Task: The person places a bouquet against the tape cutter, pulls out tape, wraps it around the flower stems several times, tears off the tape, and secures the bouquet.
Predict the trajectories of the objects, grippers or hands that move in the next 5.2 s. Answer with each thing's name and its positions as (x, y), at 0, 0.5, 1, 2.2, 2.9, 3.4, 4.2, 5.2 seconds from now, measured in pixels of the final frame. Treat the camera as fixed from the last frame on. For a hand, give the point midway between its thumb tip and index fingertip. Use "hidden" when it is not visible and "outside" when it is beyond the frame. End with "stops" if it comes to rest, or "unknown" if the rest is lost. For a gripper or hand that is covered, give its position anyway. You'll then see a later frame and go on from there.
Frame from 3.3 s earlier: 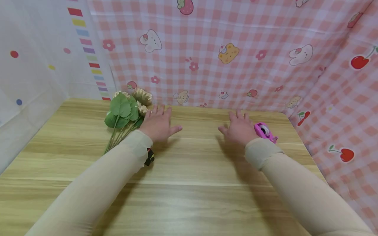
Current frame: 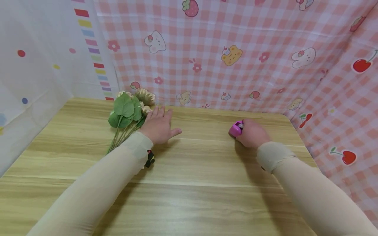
pink tape dispenser: (238, 130) (218, 134) (200, 141) (184, 145) (184, 146) (188, 146) stops
right hand: (237, 131) (217, 134) (199, 138) (183, 142) (183, 143) (189, 142) (214, 136) (231, 133)

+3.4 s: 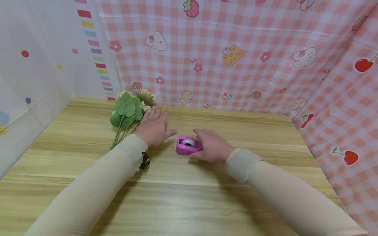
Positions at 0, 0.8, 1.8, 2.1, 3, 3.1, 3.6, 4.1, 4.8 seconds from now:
bouquet of artificial flowers: (128, 118) (128, 118) (128, 118) (128, 118) (128, 118) (128, 118) (128, 118) (136, 122) (139, 122)
right hand: (190, 142) (215, 136) (232, 132) stops

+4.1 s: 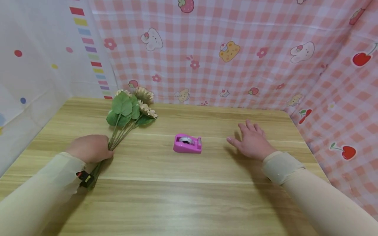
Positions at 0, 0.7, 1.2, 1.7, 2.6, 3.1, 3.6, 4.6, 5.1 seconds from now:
bouquet of artificial flowers: (126, 120) (129, 120) (132, 119) (134, 119) (153, 112) (179, 117) (208, 121) (225, 137) (227, 136)
left hand: (111, 153) (112, 154) (114, 145) (115, 144) (128, 142) (148, 144) (175, 147) (193, 158) (193, 161)

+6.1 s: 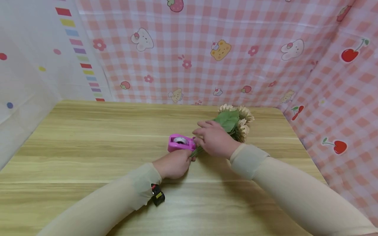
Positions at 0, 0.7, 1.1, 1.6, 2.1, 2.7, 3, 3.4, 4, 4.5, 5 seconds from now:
right hand: (192, 137) (188, 142) (188, 143) (188, 142) (189, 141) (188, 141) (188, 141) (187, 141) (187, 140) (188, 140) (191, 141)

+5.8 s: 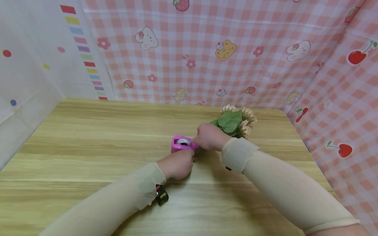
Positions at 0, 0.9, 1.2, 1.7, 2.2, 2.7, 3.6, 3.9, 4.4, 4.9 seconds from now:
bouquet of artificial flowers: (226, 127) (226, 126) (220, 124) (214, 121) stops
left hand: (191, 162) (196, 158) (197, 155) (200, 157) (200, 154) stops
right hand: (196, 140) (200, 140) (198, 138) (199, 138) (201, 141) (202, 144) (201, 147) (201, 148) stops

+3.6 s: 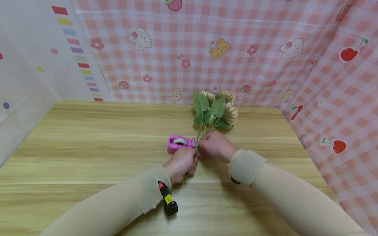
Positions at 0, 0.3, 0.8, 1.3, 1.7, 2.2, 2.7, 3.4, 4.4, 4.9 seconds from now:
bouquet of artificial flowers: (209, 123) (209, 123) (209, 122) (209, 123) (209, 122) (209, 121) (208, 118) (208, 114) (209, 110) (209, 111)
left hand: (197, 152) (196, 153) (197, 153) (199, 154) (199, 154) (199, 152) (197, 150) (197, 157) (184, 142) (184, 143)

